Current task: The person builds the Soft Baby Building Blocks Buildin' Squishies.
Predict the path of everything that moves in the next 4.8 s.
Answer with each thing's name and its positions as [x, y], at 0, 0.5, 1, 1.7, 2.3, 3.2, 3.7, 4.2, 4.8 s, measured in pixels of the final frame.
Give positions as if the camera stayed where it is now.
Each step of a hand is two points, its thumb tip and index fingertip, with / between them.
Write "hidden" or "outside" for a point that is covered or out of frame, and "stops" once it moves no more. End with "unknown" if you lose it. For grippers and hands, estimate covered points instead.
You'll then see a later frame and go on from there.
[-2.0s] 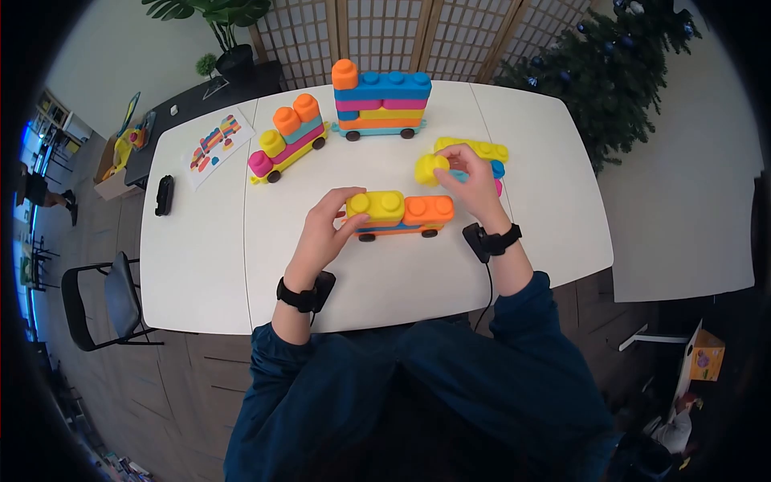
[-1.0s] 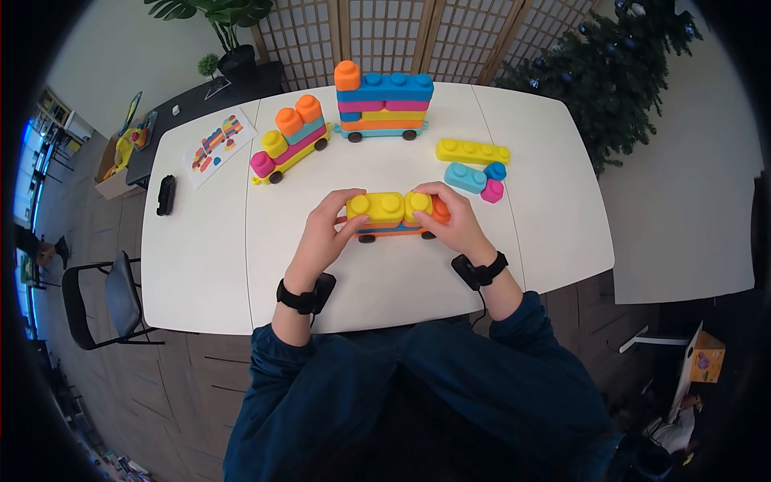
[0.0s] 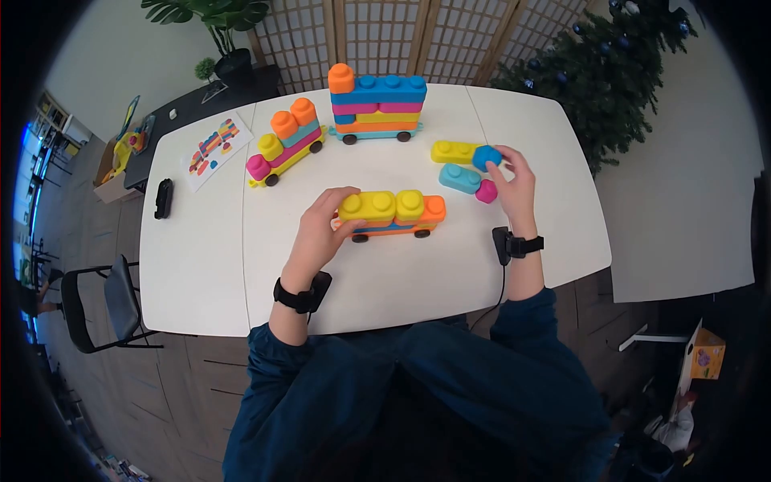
dark blue single-stud block: [485, 158] [432, 202] [430, 203] [433, 212] stops
long yellow four-stud block: [465, 152] [465, 152] [465, 152] [467, 152] [410, 176] [394, 197] [392, 197] [393, 195] [391, 204]
light blue two-stud block: [459, 178] [459, 178] [459, 178] [459, 178] [459, 178] [459, 178] [459, 178] [460, 152] [394, 185]
left hand: [362, 219]/[356, 189] [357, 216]/[354, 186] [358, 217]/[353, 187] [359, 218]/[352, 186] [339, 198]/[330, 153] [346, 201]/[343, 175] [343, 201]/[337, 173] [349, 202]/[343, 178] [348, 202]/[343, 178]
right hand: [488, 162]/[495, 151] [433, 207]/[433, 184] [434, 206]/[429, 184] [492, 149]/[496, 141] [460, 170]/[463, 159] [428, 190]/[435, 174] [456, 163]/[463, 147] [464, 173]/[471, 152] [406, 200]/[401, 164]

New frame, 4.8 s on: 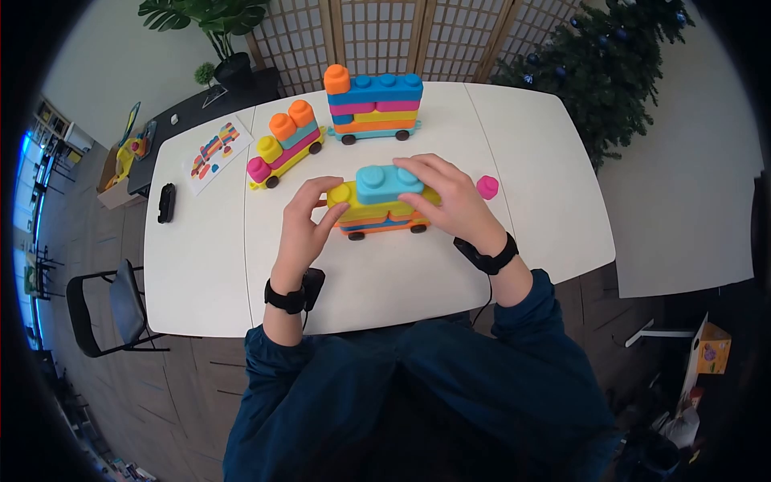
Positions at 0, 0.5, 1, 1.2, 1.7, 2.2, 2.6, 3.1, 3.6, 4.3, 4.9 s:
toy block wagon with orange wheeled base: [387, 224] [386, 223] [387, 223] [386, 223] [386, 223] [388, 221] [452, 165] [462, 152] stops
yellow single-stud block: [402, 212] [402, 212] [402, 212] [402, 212] [402, 212] [404, 212] [476, 165] [485, 145] [482, 141] stops
dark blue single-stud block: [427, 209] [427, 209] [427, 209] [427, 209] [427, 209] [431, 211] [502, 176] [504, 158] [501, 153] stops
long yellow four-stud block: [387, 202] [388, 204] [389, 205] [389, 205] [388, 206] [390, 206] [468, 149] [478, 128] stops
light blue two-stud block: [389, 183] [390, 185] [390, 185] [390, 185] [390, 185] [392, 183] [487, 130] [489, 111] stops
pink single-stud block: [487, 187] [481, 175] [478, 167] [459, 165] [438, 184] [442, 183] [525, 155] [520, 135] [517, 129] stops
left hand: [346, 201]/[340, 178] [345, 201]/[340, 178] [347, 201]/[340, 179] [347, 201]/[340, 179] [347, 201]/[340, 179] [350, 204]/[342, 172] [441, 126]/[448, 104] [451, 103]/[462, 91] [448, 101]/[458, 85] [243, 264]/[244, 264] [168, 324]/[178, 323]
right hand: [402, 198]/[397, 162] [446, 178]/[451, 138] [476, 175]/[483, 154] [462, 169]/[466, 141] [435, 199]/[425, 165] [424, 227]/[419, 198] [476, 189]/[482, 165] [482, 172]/[490, 154] [479, 167]/[489, 147] [548, 229]/[551, 224] [578, 263]/[588, 254]

